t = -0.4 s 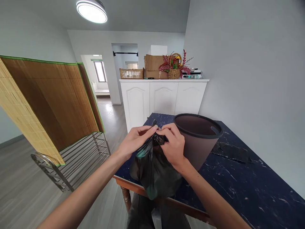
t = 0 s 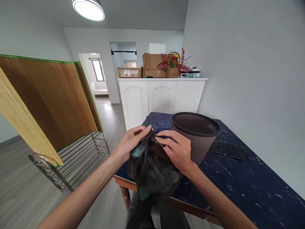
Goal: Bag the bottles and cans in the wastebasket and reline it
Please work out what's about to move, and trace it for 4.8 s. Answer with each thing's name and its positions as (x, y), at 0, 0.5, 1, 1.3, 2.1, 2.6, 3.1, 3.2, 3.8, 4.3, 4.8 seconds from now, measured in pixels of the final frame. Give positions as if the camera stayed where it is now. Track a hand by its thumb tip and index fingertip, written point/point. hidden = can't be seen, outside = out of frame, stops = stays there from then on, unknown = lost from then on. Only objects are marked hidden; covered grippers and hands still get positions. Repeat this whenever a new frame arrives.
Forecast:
black plastic bag with bottles and cans: (152, 167) (155, 170) (154, 174) (161, 186) (271, 172) (269, 171) (272, 175) stops
left hand: (153, 127)/(152, 133) (143, 130)/(141, 134) (145, 129)/(144, 138) (138, 129)/(147, 132) (148, 149)/(147, 153) stops
right hand: (163, 139)/(156, 142) (174, 165)/(177, 171) (156, 154)/(155, 155) (172, 163)/(172, 167) (279, 162)/(275, 162) (259, 175)/(254, 166) (206, 173)/(202, 173) (207, 174)/(203, 172) (203, 174)/(198, 173) (202, 175)/(197, 173) (202, 171)/(196, 166)

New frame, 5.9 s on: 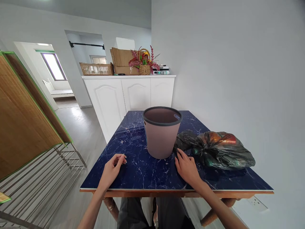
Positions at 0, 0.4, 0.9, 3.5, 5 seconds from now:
black bin liner: (186, 141) (184, 153) (177, 169) (104, 182) (185, 128)
right hand: (176, 158)/(174, 153) (183, 183)/(176, 173) (170, 198)/(161, 189) (149, 142)/(150, 137) (166, 113)/(163, 102)

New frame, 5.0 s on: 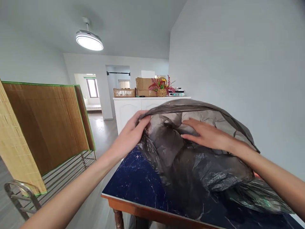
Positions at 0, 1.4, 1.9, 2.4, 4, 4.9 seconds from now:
black bin liner: (195, 149) (176, 150) (177, 147) (179, 153) (211, 136) (216, 135)
mauve wastebasket: (179, 171) (179, 171) (179, 171) (179, 171) (211, 149) (214, 150)
right hand: (181, 134)/(179, 125) (180, 129)/(176, 132) (199, 134)/(194, 135) (204, 164)/(199, 164) (211, 132)/(213, 129) (189, 180)/(188, 184)

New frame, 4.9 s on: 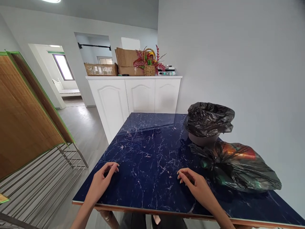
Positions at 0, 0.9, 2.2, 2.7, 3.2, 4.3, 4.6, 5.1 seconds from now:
right hand: (180, 174)/(178, 176) (180, 174)/(179, 177) (183, 172)/(181, 176) (183, 173)/(181, 176) (183, 173)/(181, 177) (184, 172)/(182, 176) stops

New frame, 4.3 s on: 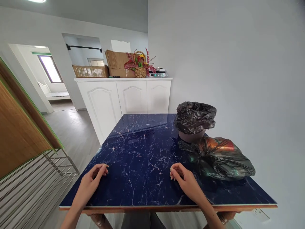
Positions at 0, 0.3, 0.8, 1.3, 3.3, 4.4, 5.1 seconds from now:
black plastic bag with bottles and cans: (220, 158) (220, 158) (220, 158) (220, 158) (167, 157) (168, 170) (158, 176)
clear water bottle with teal cap: hidden hidden hidden hidden hidden (154, 169) (92, 144)
left hand: (107, 166)/(108, 170) (108, 165)/(108, 169) (108, 165)/(108, 169) (108, 166)/(108, 170) (137, 154)/(135, 143) (150, 175)/(150, 166) (72, 137)/(66, 136)
right hand: (172, 168)/(171, 173) (172, 168)/(172, 174) (172, 167)/(172, 174) (183, 167)/(184, 161) (152, 186)/(139, 191) (189, 160)/(187, 163) (191, 172)/(189, 173)

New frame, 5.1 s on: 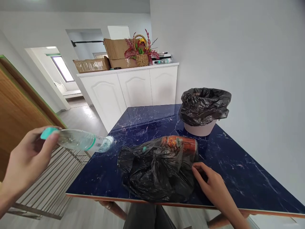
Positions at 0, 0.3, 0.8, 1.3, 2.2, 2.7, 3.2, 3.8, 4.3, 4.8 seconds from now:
black plastic bag with bottles and cans: (160, 169) (159, 168) (161, 169) (163, 170) (165, 166) (166, 167) (167, 166) (164, 165) (159, 168) (160, 168)
clear water bottle with teal cap: (80, 140) (100, 132) (102, 133) (98, 133) stops
clear water bottle with teal cap: hidden hidden hidden hidden hidden hidden hidden (124, 154) (81, 161) hidden
left hand: (58, 134)/(55, 132) (96, 119)/(91, 125) (103, 120)/(95, 127) (137, 169)/(147, 166) (147, 160)/(150, 156) (146, 160)/(158, 144) (153, 155)/(169, 144) (120, 162)/(123, 145) (70, 158)/(68, 151) unknown

